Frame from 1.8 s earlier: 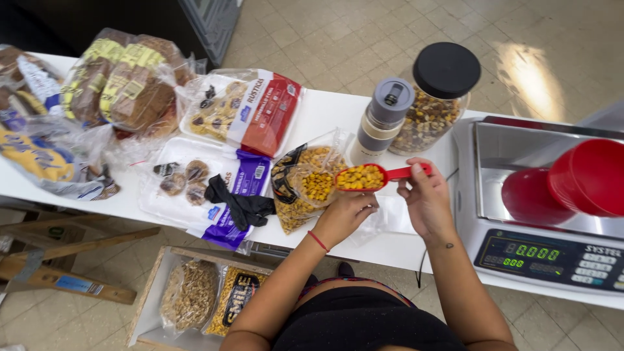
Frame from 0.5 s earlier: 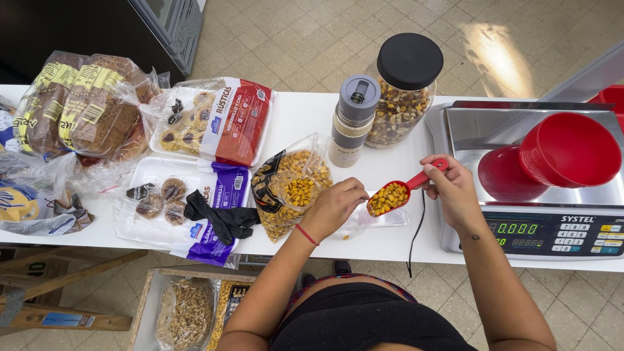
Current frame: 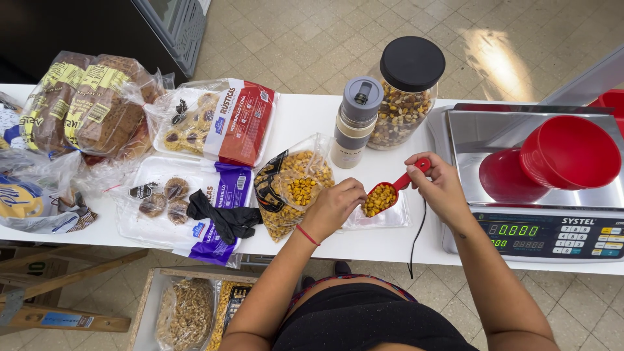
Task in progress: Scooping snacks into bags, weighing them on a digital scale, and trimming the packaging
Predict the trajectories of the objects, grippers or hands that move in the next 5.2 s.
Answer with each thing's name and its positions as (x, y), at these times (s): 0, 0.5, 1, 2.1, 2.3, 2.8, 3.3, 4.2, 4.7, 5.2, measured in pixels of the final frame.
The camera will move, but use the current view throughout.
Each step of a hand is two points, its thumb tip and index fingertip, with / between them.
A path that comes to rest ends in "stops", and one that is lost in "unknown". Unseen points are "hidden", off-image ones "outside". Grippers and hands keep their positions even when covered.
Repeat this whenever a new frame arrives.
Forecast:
red plastic scoop: (394, 189) (388, 180) (386, 172) (366, 165) (364, 166) (409, 161) outside outside (396, 217) (366, 194)
small clear plastic bag: (373, 211) (363, 202) (364, 196) (358, 190) (357, 189) (386, 173) (516, 146) (553, 152) stops
left hand: (362, 201)/(364, 201) (361, 191)/(363, 191) (362, 185)/(364, 184) (363, 193)/(344, 146) (362, 192)/(341, 147) (376, 212)/(353, 155) (342, 196)/(345, 175) (338, 190)/(341, 175) (314, 193)/(287, 179) (310, 201)/(252, 180)
right hand: (409, 167)/(407, 161) (404, 158)/(402, 153) (393, 159)/(371, 165) (363, 160)/(357, 157) (359, 163)/(352, 158) (398, 162)/(393, 150) outside outside (395, 202)/(386, 197) (347, 191)/(343, 189)

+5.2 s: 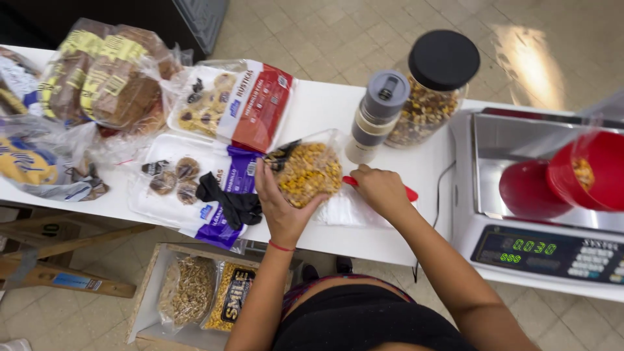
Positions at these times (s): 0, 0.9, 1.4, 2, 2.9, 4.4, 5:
red plastic scoop: (380, 188) (385, 184) (327, 176) (327, 201) (418, 173) (373, 155) (372, 157)
open bag of toasted corn with black label: (305, 172) (305, 178) (304, 176) (300, 167) (326, 153) (332, 152) (334, 149)
left hand: (324, 191)/(267, 163) (324, 202)/(257, 180) (323, 202)/(259, 181) (313, 198)/(241, 173) (353, 191)/(282, 162) (351, 163)/(347, 143) (337, 188)/(338, 179)
right hand: (362, 184)/(357, 182) (369, 181)/(370, 181) (317, 182)/(314, 179) (326, 200)/(319, 195) (418, 163)/(394, 149) (395, 147)/(388, 148) (398, 148)/(391, 149)

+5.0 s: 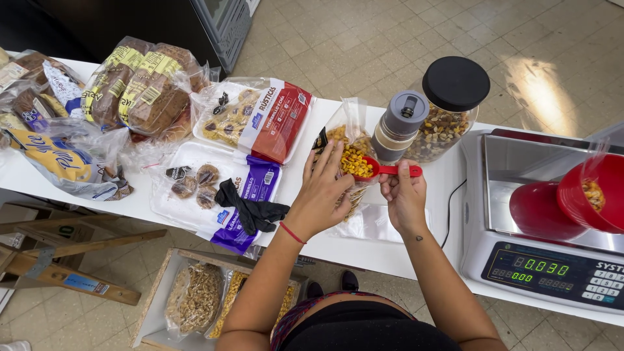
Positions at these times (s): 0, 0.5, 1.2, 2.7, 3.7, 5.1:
red plastic scoop: (380, 170) (431, 180) outside outside outside outside
small clear plastic bag: (593, 185) (593, 185) (600, 187) (606, 188) (610, 201) (602, 192)
left hand: (347, 197)/(348, 189) (359, 196)/(372, 181) outside/(621, 152) outside outside outside
right hand: (406, 162)/(399, 163) (479, 182)/(467, 183) outside outside outside outside

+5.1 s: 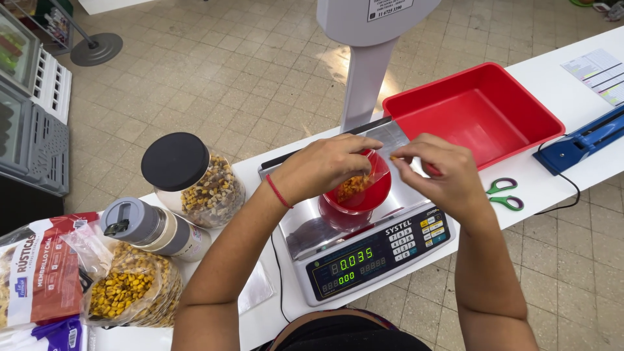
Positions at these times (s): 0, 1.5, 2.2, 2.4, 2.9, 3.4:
red plastic scoop: (432, 169) (186, 287) (149, 287) (144, 291) (159, 280) (167, 271)
small clear plastic bag: (358, 179) (376, 186) stops
open bag of toasted corn with black label: (129, 286) (129, 286) (119, 285) stops
left hand: (362, 172)/(364, 173) (168, 348)/outside (156, 307)/(71, 320) stops
right hand: (394, 160)/(391, 150) (204, 277)/(206, 267) (154, 276)/(160, 271) (146, 289)/(155, 274) (167, 269)/(173, 260) (183, 259)/(187, 251)

